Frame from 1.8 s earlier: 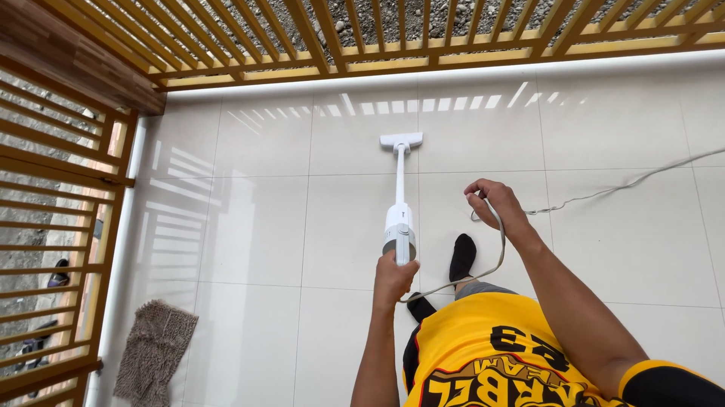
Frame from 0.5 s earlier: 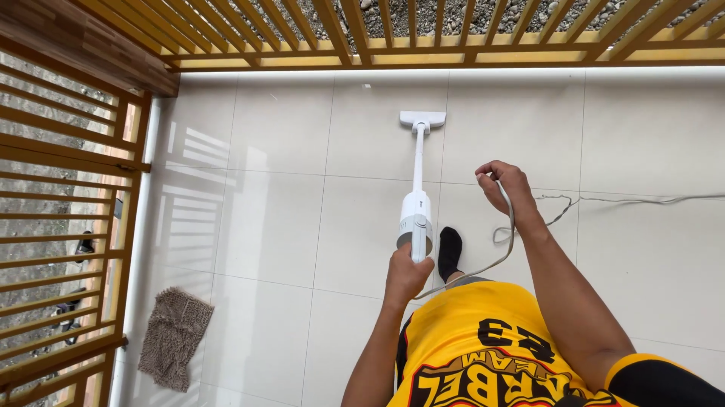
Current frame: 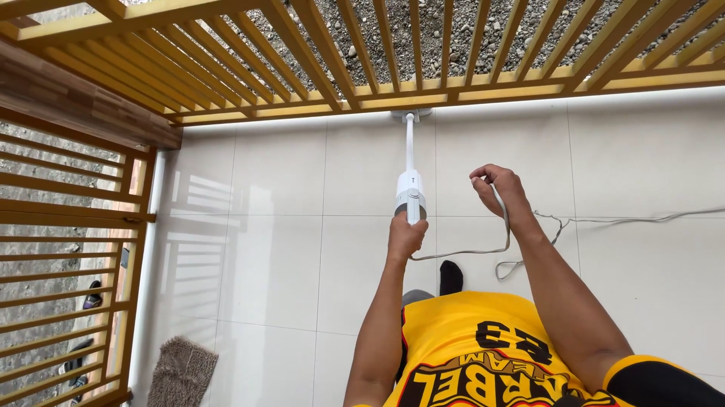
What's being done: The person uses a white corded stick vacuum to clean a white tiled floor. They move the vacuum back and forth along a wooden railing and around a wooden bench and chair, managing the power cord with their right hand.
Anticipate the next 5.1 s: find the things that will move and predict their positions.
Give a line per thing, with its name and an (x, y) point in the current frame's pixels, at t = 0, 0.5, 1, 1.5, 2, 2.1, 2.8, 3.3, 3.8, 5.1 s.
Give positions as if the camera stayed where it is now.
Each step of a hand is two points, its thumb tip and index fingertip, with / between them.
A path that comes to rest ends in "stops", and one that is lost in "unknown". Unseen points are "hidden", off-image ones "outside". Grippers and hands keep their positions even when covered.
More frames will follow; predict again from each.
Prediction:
white stick vacuum: (409, 179) (408, 185) (404, 208) (401, 197) (402, 208) (402, 202) (404, 200) (404, 196) (396, 179) (352, 212)
grey power cord: (505, 214) (501, 212) (506, 209) (521, 214) (525, 215) (522, 213) (524, 209) (513, 208) (521, 207) (482, 222)
left hand: (419, 225)/(419, 225) (425, 236)/(420, 238) (434, 259)/(415, 253) (430, 249)/(401, 225) (430, 257)/(407, 234) (426, 251)/(408, 230) (429, 249)/(411, 225) (435, 251)/(417, 226) (418, 233)/(407, 208) (376, 262)/(360, 241)
right hand: (477, 181)/(473, 179) (474, 182)/(470, 179) (482, 178)/(477, 180) (499, 181)/(495, 183) (501, 183)/(495, 184) (497, 182)/(490, 183) (497, 178)/(490, 179) (482, 179)/(477, 178) (496, 184)/(491, 181) (455, 197)/(450, 196)

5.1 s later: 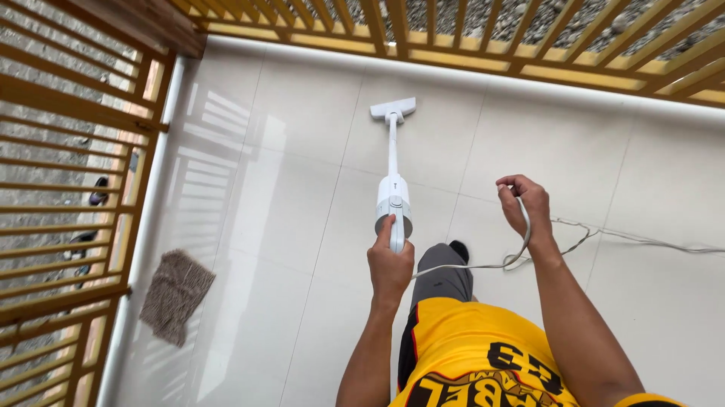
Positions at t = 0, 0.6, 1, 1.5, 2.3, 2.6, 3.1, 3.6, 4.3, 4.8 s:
white stick vacuum: (393, 183) (358, 204) (305, 254) (267, 243) (270, 236) (253, 247) (241, 265) (245, 206) (223, 101) (199, 89)
grey power cord: (527, 223) (490, 219) (427, 239) (362, 255) (356, 255) (364, 257) (359, 257) (344, 221) (303, 135) (277, 149)
left hand: (408, 243)/(395, 216) (370, 262)/(361, 238) (324, 311)/(309, 285) (270, 298)/(263, 271) (279, 293)/(274, 266) (259, 300)/(256, 270) (251, 324)/(242, 298) (251, 258)/(246, 234) (218, 157)/(219, 138) (188, 144)/(193, 123)
right hand: (504, 188)/(498, 186) (467, 183)/(460, 180) (404, 201)/(399, 200) (342, 218)/(340, 216) (337, 219)/(335, 214) (346, 220)/(344, 216) (339, 221)/(337, 218) (326, 186)/(325, 184) (293, 100)/(292, 98) (275, 113)/(277, 112)

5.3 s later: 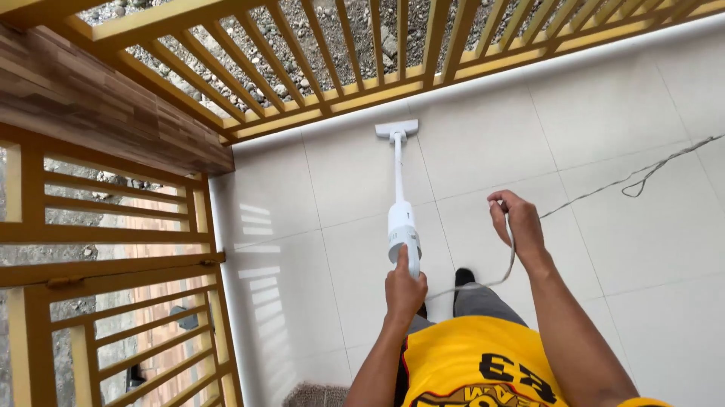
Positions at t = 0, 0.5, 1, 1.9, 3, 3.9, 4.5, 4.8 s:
white stick vacuum: (400, 208) (395, 275) (378, 323) (312, 222) (462, 132) (563, 3) outside outside
grey power cord: (512, 239) (515, 296) (491, 317) (412, 283) (499, 192) (589, 85) (637, 49) (693, 28)
left hand: (420, 275)/(404, 246) (417, 343)/(396, 313) (398, 388)/(373, 359) (320, 290)/(313, 254) (426, 186)/(432, 159) (517, 47)/(523, 33) (572, 10)/outside outside
right hand: (495, 204)/(489, 203) (500, 260)/(492, 257) (471, 284)/(465, 279) (402, 246)/(401, 245) (496, 156)/(491, 156) (598, 52)/(595, 51) (643, 17)/(639, 17) outside

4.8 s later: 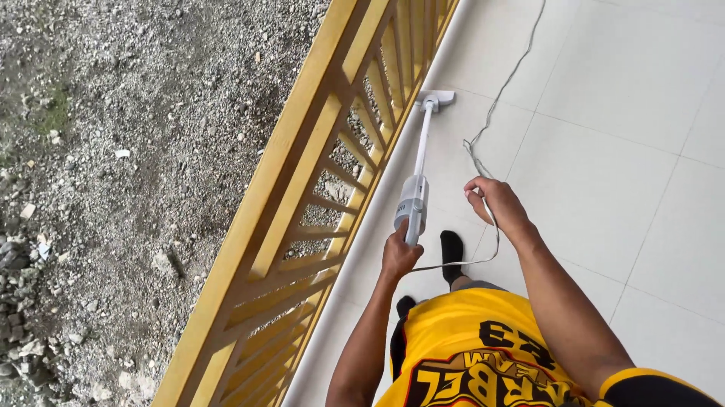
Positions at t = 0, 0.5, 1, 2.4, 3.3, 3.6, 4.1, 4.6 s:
white stick vacuum: (417, 181) (445, 126) (447, 42) outside outside outside outside outside
grey power cord: (495, 226) (529, 170) (528, 75) outside outside outside outside outside
left hand: (420, 253)/(408, 221) (444, 192)/(433, 164) (443, 104)/(434, 84) outside outside outside outside outside
right hand: (472, 196)/(466, 193) (516, 139)/(511, 138) (518, 49)/(514, 49) outside outside outside outside outside

